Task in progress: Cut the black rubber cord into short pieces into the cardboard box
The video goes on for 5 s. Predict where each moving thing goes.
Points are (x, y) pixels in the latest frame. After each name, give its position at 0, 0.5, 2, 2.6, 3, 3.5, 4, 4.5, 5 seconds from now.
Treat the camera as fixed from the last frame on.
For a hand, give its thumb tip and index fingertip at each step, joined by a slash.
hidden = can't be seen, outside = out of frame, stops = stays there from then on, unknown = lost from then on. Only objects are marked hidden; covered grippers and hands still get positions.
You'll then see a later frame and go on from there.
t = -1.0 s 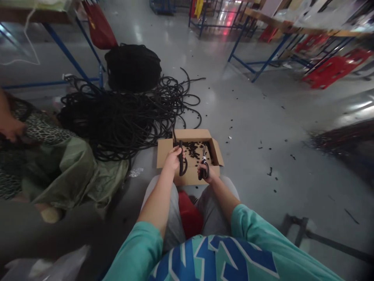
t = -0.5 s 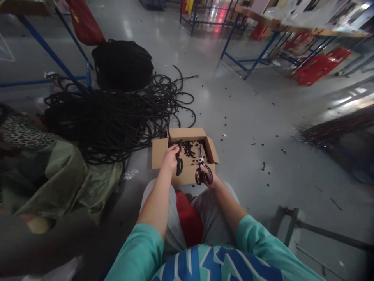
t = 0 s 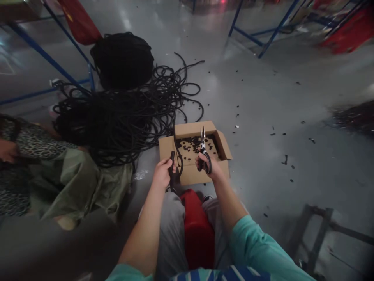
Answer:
black-handled scissors: (203, 151) (202, 151) hidden (205, 158) stops
black rubber cord: (182, 158) (179, 154) (186, 153) (186, 152) (186, 155) (186, 152) (187, 154) (187, 152) (186, 151)

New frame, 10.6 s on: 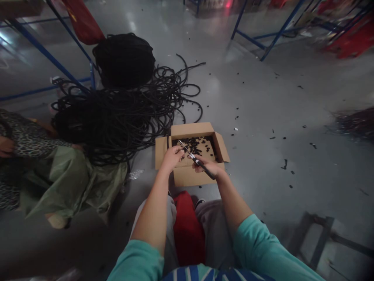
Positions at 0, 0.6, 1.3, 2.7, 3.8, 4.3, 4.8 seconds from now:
black-handled scissors: (195, 159) (194, 159) (195, 162) (194, 159) (193, 156) (200, 151) (198, 155)
left hand: (184, 152)/(185, 153) (182, 151)/(183, 152) (180, 151)/(181, 155) (183, 147)/(182, 154) (185, 148)/(183, 148) (179, 148)/(177, 146) (183, 147)/(182, 143)
right hand: (197, 171)/(188, 158) (196, 170)/(187, 160) (196, 173)/(187, 161) (195, 171)/(186, 157) (194, 168)/(187, 158) (199, 162)/(195, 152) (196, 166)/(191, 152)

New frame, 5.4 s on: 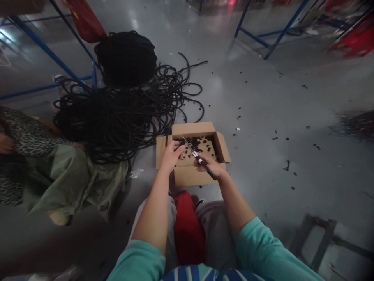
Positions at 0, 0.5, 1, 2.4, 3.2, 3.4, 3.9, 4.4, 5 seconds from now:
black rubber cord: (178, 147) (179, 150) (179, 150) (179, 151) (182, 156) (182, 155) (181, 156) (181, 155) (179, 152)
left hand: (185, 146)/(182, 146) (186, 150)/(186, 150) (187, 151)/(186, 151) (186, 148)/(184, 154) (188, 149)/(186, 155) (188, 149)/(187, 155) (187, 146)/(185, 153) (186, 146)/(184, 152) (185, 148)/(183, 147)

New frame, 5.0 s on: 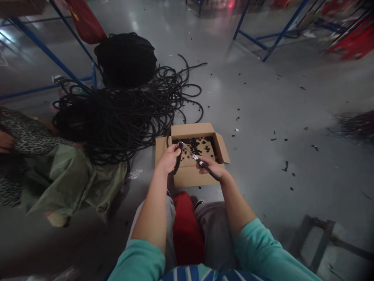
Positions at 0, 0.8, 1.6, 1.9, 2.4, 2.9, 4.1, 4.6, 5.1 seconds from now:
left hand: (184, 149)/(182, 148) (188, 154)/(186, 148) (185, 150)/(184, 146) (184, 149)/(184, 145) (184, 151)/(186, 150) (182, 150)/(183, 151) (186, 149)/(184, 157) (187, 149)/(185, 157) (185, 146)/(183, 154)

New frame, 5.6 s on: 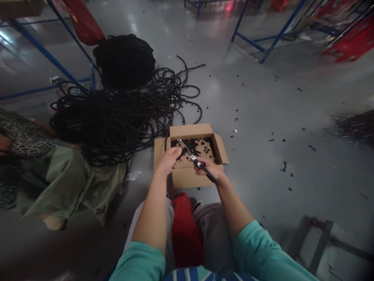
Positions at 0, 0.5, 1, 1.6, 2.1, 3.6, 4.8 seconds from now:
left hand: (184, 147)/(182, 155) (183, 147)/(181, 154) (179, 148)/(177, 147) (186, 152)/(183, 151) (182, 151)/(182, 150) (182, 154)/(181, 154) (183, 154)/(181, 154)

